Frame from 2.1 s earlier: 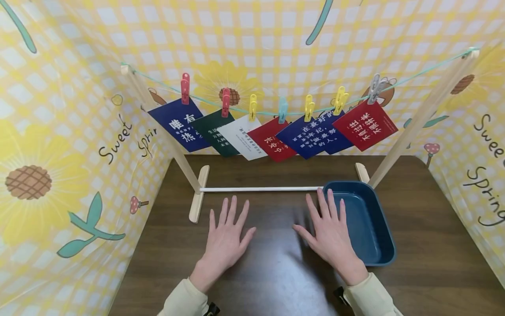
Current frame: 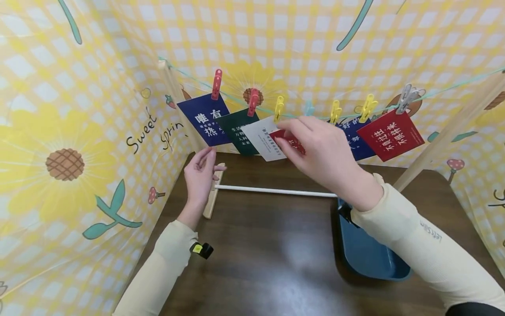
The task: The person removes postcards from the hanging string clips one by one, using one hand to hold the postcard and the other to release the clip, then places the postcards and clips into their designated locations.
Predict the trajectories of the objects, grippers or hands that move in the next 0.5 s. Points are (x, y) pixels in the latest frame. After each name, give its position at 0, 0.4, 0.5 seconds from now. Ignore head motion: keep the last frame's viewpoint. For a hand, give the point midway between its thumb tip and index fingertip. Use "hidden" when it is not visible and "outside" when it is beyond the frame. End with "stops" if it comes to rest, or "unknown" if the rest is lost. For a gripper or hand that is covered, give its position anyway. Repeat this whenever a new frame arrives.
right hand: (267, 137) (252, 103) (247, 99)

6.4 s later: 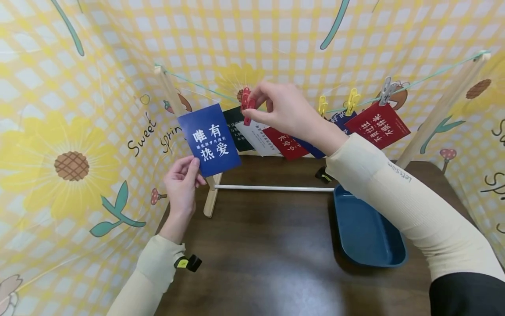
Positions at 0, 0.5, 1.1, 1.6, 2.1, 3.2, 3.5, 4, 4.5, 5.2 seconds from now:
blue postcard with four large white characters: (210, 140) (221, 150) (227, 153) (231, 157) (234, 159) (244, 165) (246, 167) (247, 170) (249, 174) (259, 184)
red clothespin: (249, 111) (262, 122) (271, 130) (280, 136) (288, 145) (302, 162) (306, 166) (310, 172) (311, 179) (315, 185)
left hand: (191, 158) (200, 166) (205, 169) (208, 171) (212, 172) (219, 178) (221, 179) (222, 181) (225, 186) (234, 192)
right hand: (240, 110) (252, 121) (263, 128) (269, 135) (278, 143) (291, 161) (294, 165) (299, 171) (301, 177) (303, 185)

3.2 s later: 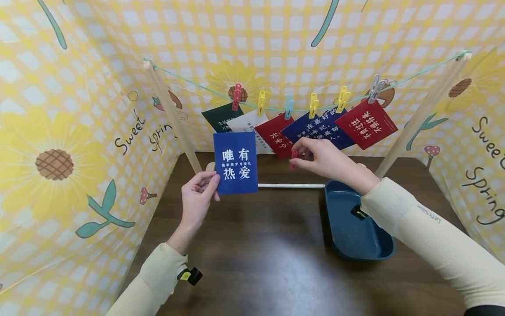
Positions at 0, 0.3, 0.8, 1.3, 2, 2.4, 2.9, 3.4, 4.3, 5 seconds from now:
blue postcard with four large white characters: (236, 163) (238, 165) (239, 168) (242, 172) (251, 182) (257, 188) (263, 194) (267, 202) (270, 214) (271, 221)
red clothespin: (294, 159) (298, 163) (302, 169) (303, 176) (306, 182) (310, 186) (316, 189) (322, 194) (336, 200) (344, 209)
left hand: (211, 176) (213, 177) (214, 179) (218, 184) (227, 190) (233, 196) (239, 201) (244, 208) (248, 218) (250, 223)
right hand: (283, 159) (286, 163) (291, 168) (293, 175) (295, 182) (299, 185) (303, 188) (310, 193) (326, 196) (332, 205)

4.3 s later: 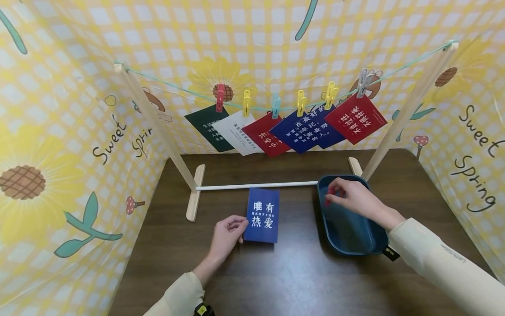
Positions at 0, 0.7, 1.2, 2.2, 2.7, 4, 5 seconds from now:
blue postcard with four large white characters: (263, 215) (264, 222) (263, 226) (263, 228) stops
red clothespin: (329, 197) (338, 206) (338, 209) (336, 225) (336, 232) (336, 238) (336, 238)
left hand: (241, 221) (243, 226) (243, 230) (242, 232) (242, 231) (238, 232) (235, 232)
right hand: (318, 194) (325, 202) (324, 206) (322, 214) (323, 222) (326, 225) (322, 219)

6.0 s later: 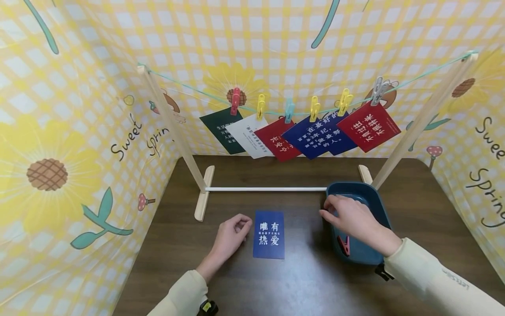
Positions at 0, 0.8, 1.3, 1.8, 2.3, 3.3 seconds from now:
left hand: (244, 222) (241, 209) (235, 197) (223, 181) (219, 166) (213, 142)
right hand: (313, 210) (303, 204) (289, 196) (272, 187) (259, 171) (230, 97)

